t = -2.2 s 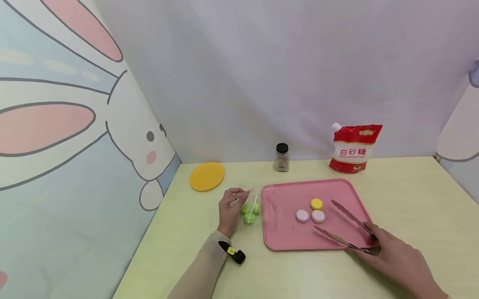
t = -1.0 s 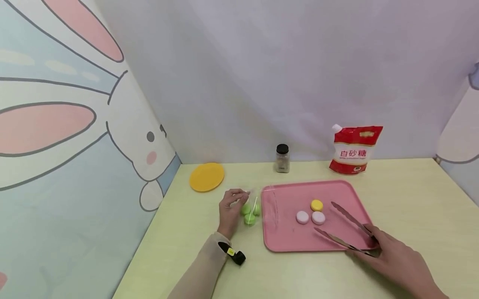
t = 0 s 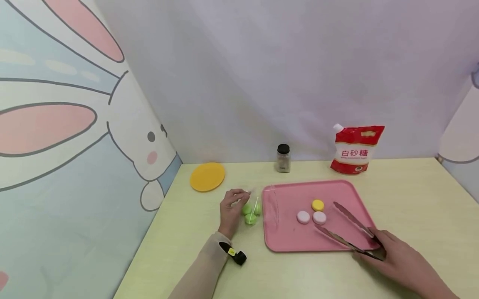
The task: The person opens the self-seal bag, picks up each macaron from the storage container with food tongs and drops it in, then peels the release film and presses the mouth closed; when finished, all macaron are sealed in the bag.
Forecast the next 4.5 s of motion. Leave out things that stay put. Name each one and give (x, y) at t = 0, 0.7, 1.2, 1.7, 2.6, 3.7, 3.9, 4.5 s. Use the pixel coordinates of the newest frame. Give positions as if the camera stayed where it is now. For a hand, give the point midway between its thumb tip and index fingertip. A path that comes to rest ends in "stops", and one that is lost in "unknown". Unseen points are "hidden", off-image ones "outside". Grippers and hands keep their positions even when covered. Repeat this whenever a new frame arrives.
metal food tongs with black handles: (351, 233) (353, 230) (355, 226) (357, 225) (310, 235) (285, 217) (285, 218) (280, 215)
pale pink macaron: (320, 218) (328, 213) (331, 206) (330, 205) (285, 216) (261, 197) (260, 199) (252, 208)
right hand: (366, 246) (363, 246) (368, 240) (369, 240) (318, 250) (283, 221) (282, 221) (276, 220)

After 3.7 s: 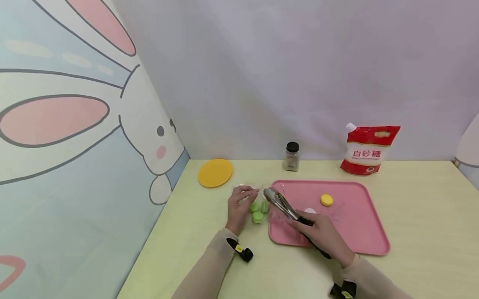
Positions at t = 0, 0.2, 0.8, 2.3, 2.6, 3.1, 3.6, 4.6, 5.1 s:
metal food tongs with black handles: (294, 216) (293, 217) (289, 214) (355, 223) (353, 224) (338, 228) (335, 231) stops
pale pink macaron: (269, 195) (269, 197) (261, 206) stops
right hand: (292, 220) (290, 220) (285, 219) (361, 242) (359, 242) (346, 246) (347, 247) (352, 256) (350, 257)

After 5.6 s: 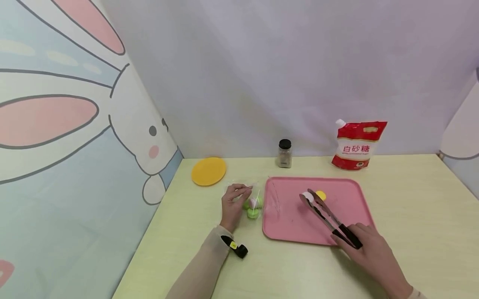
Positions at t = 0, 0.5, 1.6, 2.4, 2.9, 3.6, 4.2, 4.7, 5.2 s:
metal food tongs with black handles: (332, 221) (326, 220) (275, 206) (340, 216) (349, 217) stops
pale pink macaron: (308, 197) (302, 197) (251, 192) hidden hidden hidden hidden hidden hidden
right hand: (342, 243) (336, 242) (285, 223) (349, 235) (361, 234) (360, 234) (361, 236) stops

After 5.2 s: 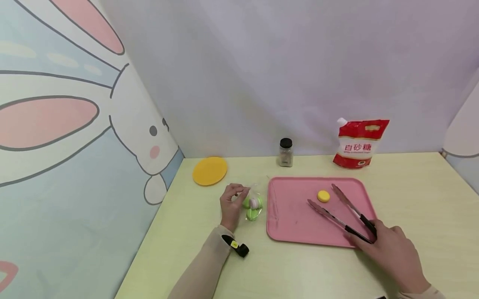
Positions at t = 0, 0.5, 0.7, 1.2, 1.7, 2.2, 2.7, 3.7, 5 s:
metal food tongs with black handles: (349, 216) (350, 217) (351, 218) (348, 217) (339, 218) (304, 214) (279, 202) (411, 209) (405, 213)
yellow macaron: (323, 196) (323, 196) (327, 193) (323, 193) (312, 194) (274, 194) (258, 189) (255, 194) (255, 194)
left hand: (248, 191) (248, 191) (248, 191) (248, 191) (248, 191) (248, 190) (248, 190) (250, 176) (265, 188)
right hand: (364, 238) (365, 240) (365, 238) (362, 237) (350, 239) (318, 231) (293, 215) (419, 230) (418, 222)

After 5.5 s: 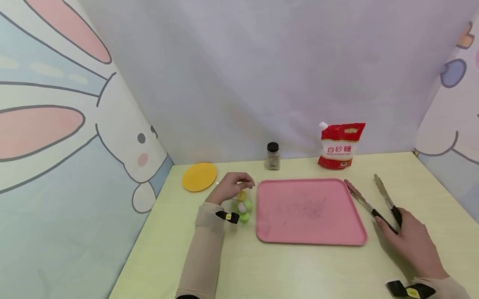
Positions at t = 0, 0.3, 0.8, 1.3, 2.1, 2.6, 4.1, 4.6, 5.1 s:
clear self-seal plastic bag: (245, 203) (251, 192) (249, 188) (248, 192) (252, 190) (267, 173) (289, 187) (289, 191) (287, 198)
yellow macaron: (242, 196) (243, 194) (241, 207) (235, 207) (240, 208) (264, 189) (281, 206) stops
left hand: (254, 186) (248, 172) (239, 159) (233, 159) (243, 164) (225, 153) (266, 173) (274, 176) (281, 183)
right hand: (392, 220) (392, 217) (331, 202) (266, 183) (268, 188) (293, 162) (318, 176) (293, 171) (280, 182)

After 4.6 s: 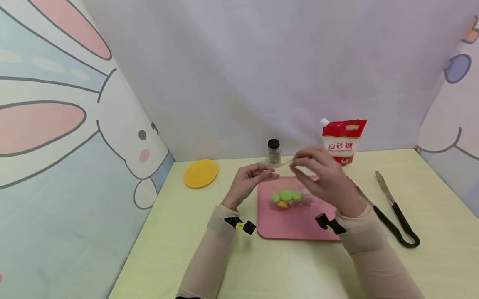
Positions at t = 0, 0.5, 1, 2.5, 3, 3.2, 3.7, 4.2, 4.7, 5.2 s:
clear self-seal plastic bag: (289, 188) (287, 195) (287, 198) (292, 197) (291, 202) (291, 201) (289, 191) (289, 189) stops
thin release film strip: hidden hidden hidden hidden hidden hidden (300, 163) (319, 151) (353, 149) (358, 147)
left hand: (274, 173) (281, 180) (282, 183) (282, 187) (285, 190) (284, 188) (278, 180) (265, 170) stops
right hand: (293, 168) (280, 179) (279, 184) (293, 174) (282, 188) (282, 182) (312, 156) (346, 143) (389, 142) (397, 141)

